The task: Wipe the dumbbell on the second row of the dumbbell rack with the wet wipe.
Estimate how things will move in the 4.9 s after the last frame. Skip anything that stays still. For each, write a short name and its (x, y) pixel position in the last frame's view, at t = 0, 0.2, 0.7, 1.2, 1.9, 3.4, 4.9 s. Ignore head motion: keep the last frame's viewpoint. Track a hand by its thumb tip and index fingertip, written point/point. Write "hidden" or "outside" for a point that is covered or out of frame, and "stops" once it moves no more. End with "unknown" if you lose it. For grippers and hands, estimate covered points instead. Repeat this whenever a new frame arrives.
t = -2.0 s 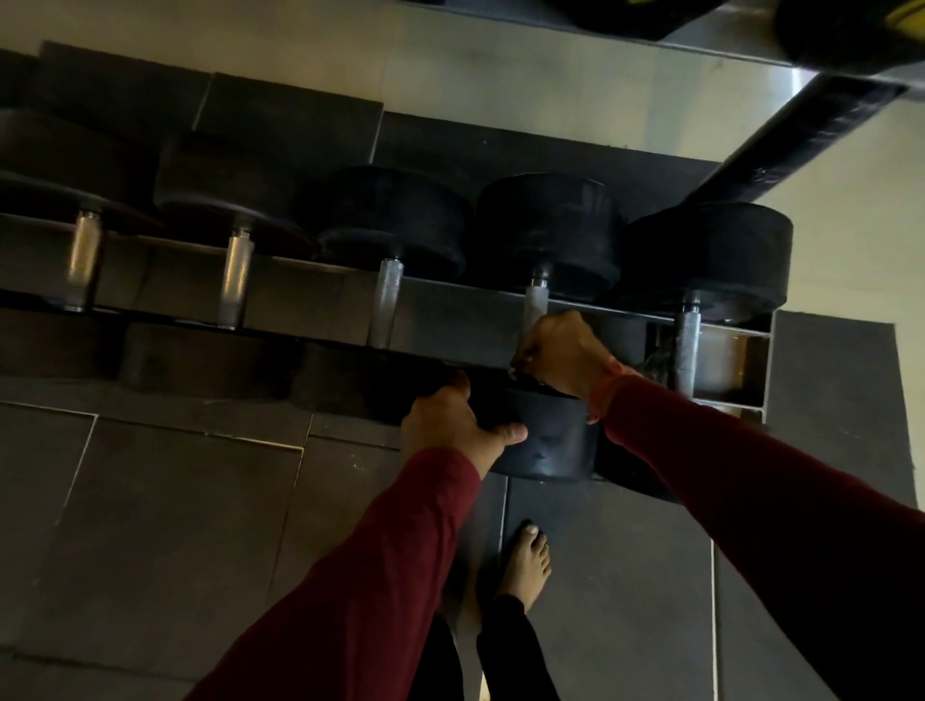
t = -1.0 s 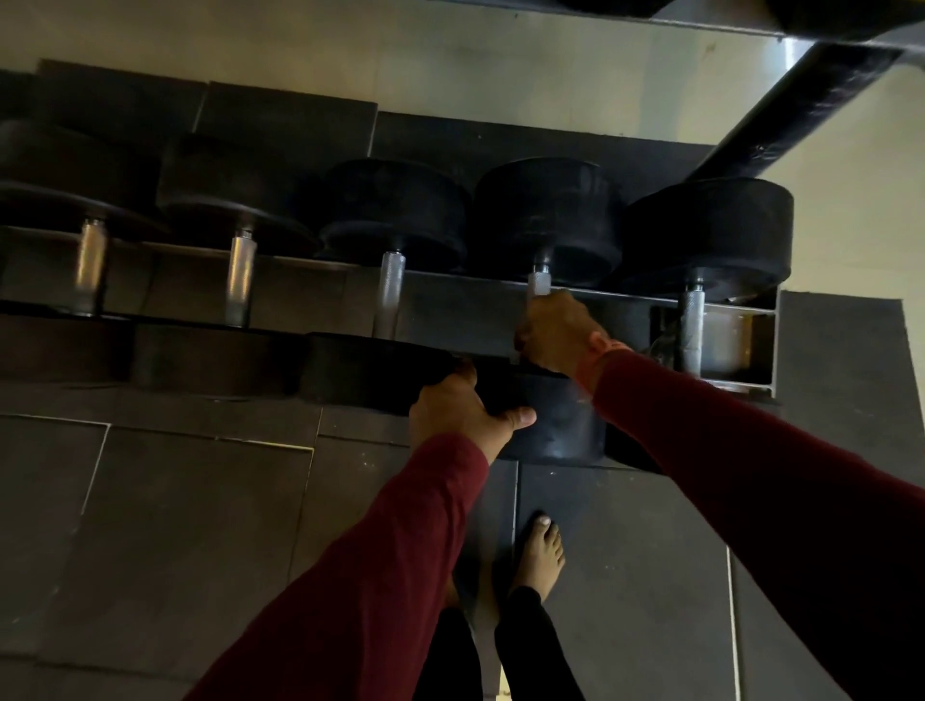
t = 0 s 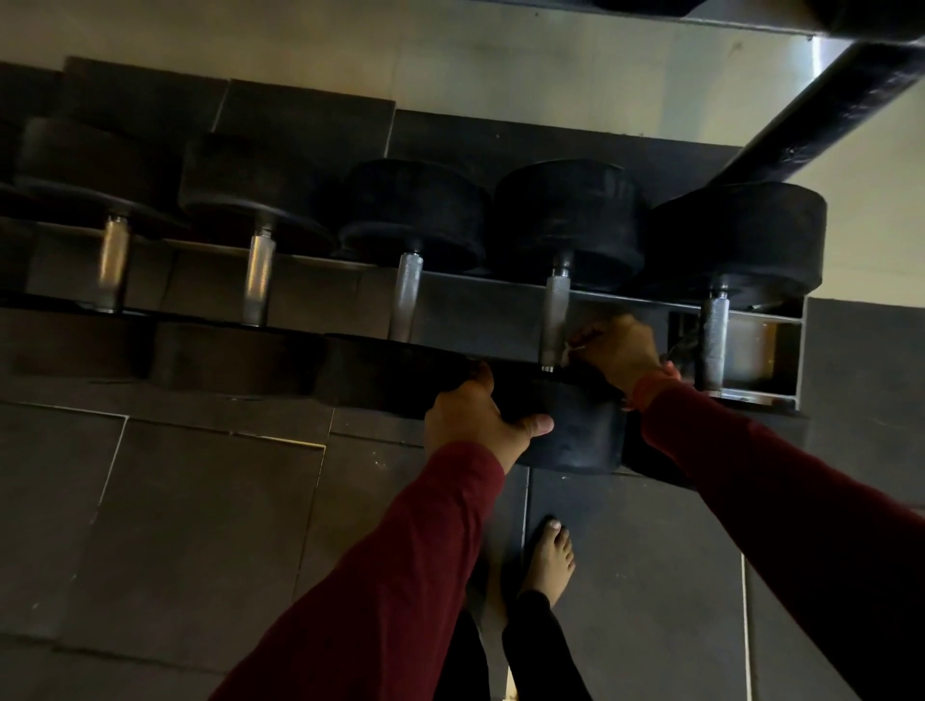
crumpled white wet wipe: (569, 350) (557, 354) (563, 316) (565, 291) (578, 285) (543, 278) (548, 343)
right hand: (577, 353)/(574, 344) (563, 360)/(564, 346) (567, 296)/(573, 291) (570, 289)/(577, 286) (571, 283)/(573, 287) (553, 306)/(554, 301) (555, 348)/(548, 336)

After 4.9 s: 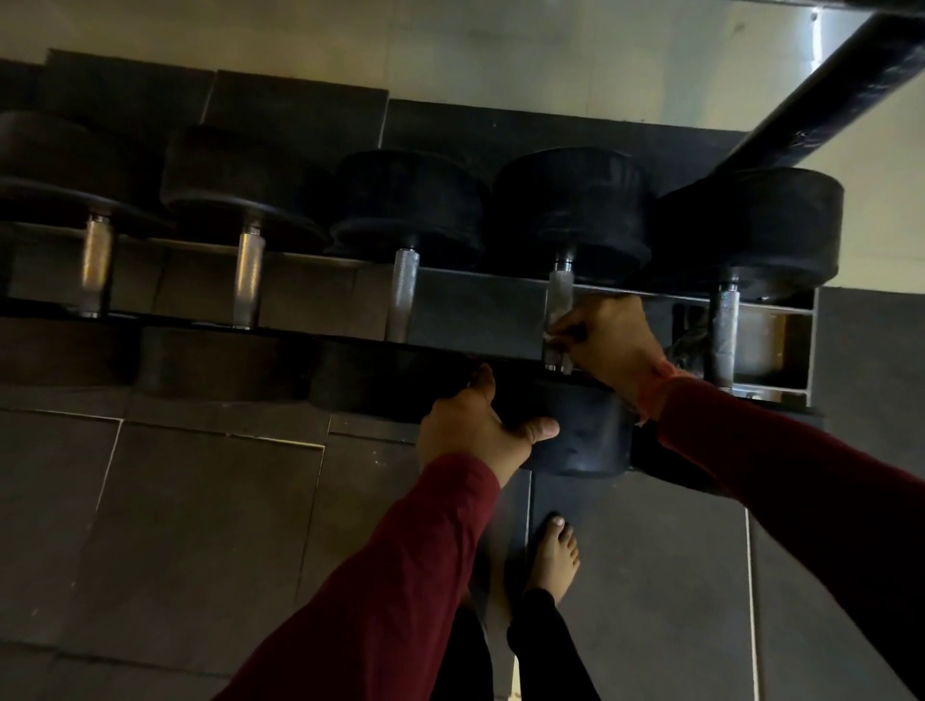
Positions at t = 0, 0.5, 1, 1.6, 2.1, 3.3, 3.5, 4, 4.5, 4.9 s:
crumpled white wet wipe: (552, 341) (543, 346) (613, 342) (714, 336) (710, 378) hidden hidden (722, 374) (726, 373) (739, 375)
left hand: (554, 417)/(482, 363) (555, 416)/(489, 363) (556, 418)/(492, 373) (694, 406)/(664, 366) (760, 453)/(678, 419) (759, 451)/(678, 415) (760, 453)/(685, 425) (760, 452)/(681, 423) (750, 453)/(669, 417) (754, 454)/(679, 430)
right hand: (559, 346)/(552, 333) (547, 338)/(533, 337) (546, 346)/(530, 356) (720, 340)/(712, 322) (714, 373)/(704, 373) (720, 364)/(713, 369) (715, 352)/(717, 361) (732, 376)/(737, 364) (743, 362)/(748, 359) (743, 379)/(756, 378)

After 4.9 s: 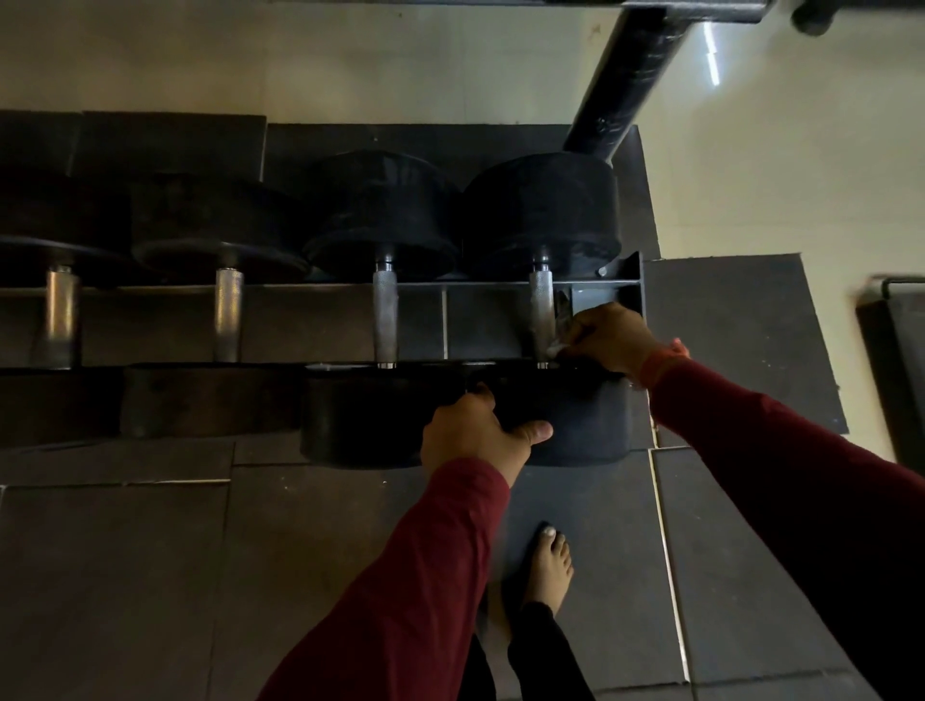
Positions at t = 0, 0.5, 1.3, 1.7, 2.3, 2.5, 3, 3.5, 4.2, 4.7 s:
crumpled white wet wipe: (555, 348) (546, 338) (549, 277) (562, 277) (562, 272) (555, 270) (544, 276) (558, 281) (540, 312) (528, 340)
left hand: (549, 419)/(494, 408) (549, 421)/(491, 401) (548, 420)/(486, 393) stops
right hand: (559, 351)/(568, 349) (549, 339)/(556, 325) (548, 272)/(559, 274) (550, 266)/(563, 275) (551, 267)/(565, 269) (556, 267)/(561, 271) (555, 271)/(551, 264) (550, 285)/(562, 289) (550, 307)/(551, 297) (536, 324)/(528, 329)

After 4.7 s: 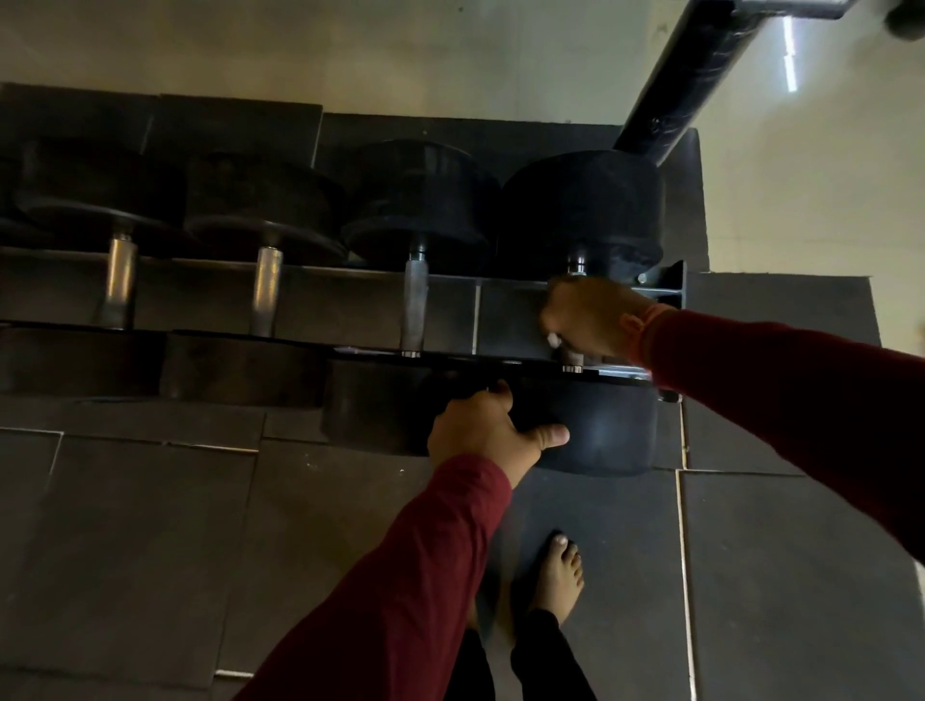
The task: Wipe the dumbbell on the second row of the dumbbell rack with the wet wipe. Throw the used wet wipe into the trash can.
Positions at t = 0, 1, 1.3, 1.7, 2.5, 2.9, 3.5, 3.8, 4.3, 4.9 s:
crumpled white wet wipe: (555, 341) hidden hidden hidden hidden hidden outside outside outside outside

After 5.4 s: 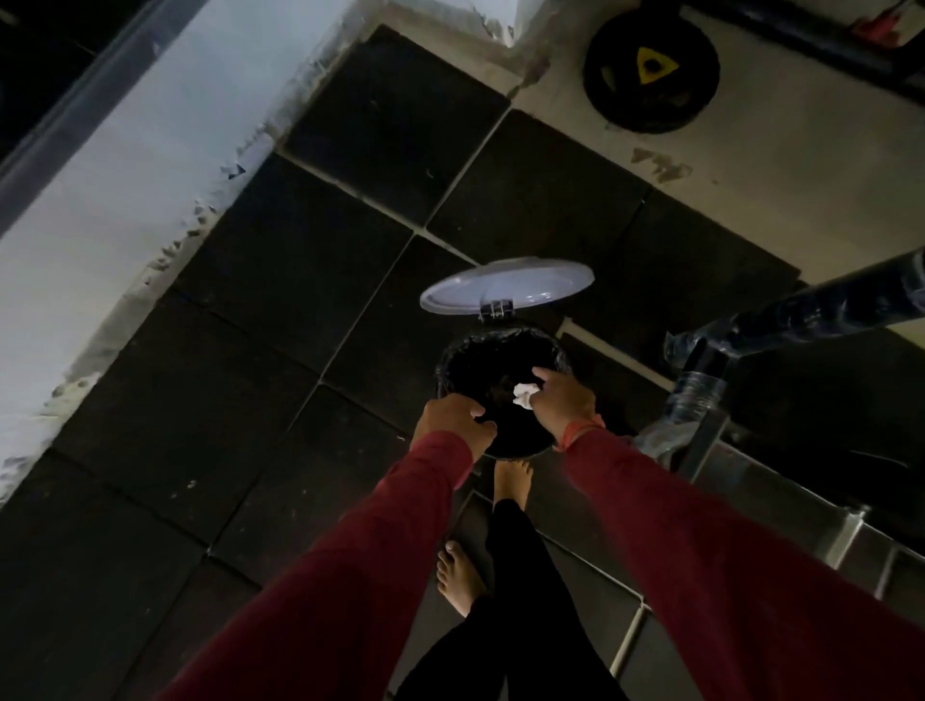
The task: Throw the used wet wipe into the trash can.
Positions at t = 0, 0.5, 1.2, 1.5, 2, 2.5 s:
left hand: (495, 426)/(486, 412) (524, 410)/(517, 393) outside outside outside outside
right hand: (534, 395)/(532, 370) (611, 389)/(596, 371) outside outside outside outside

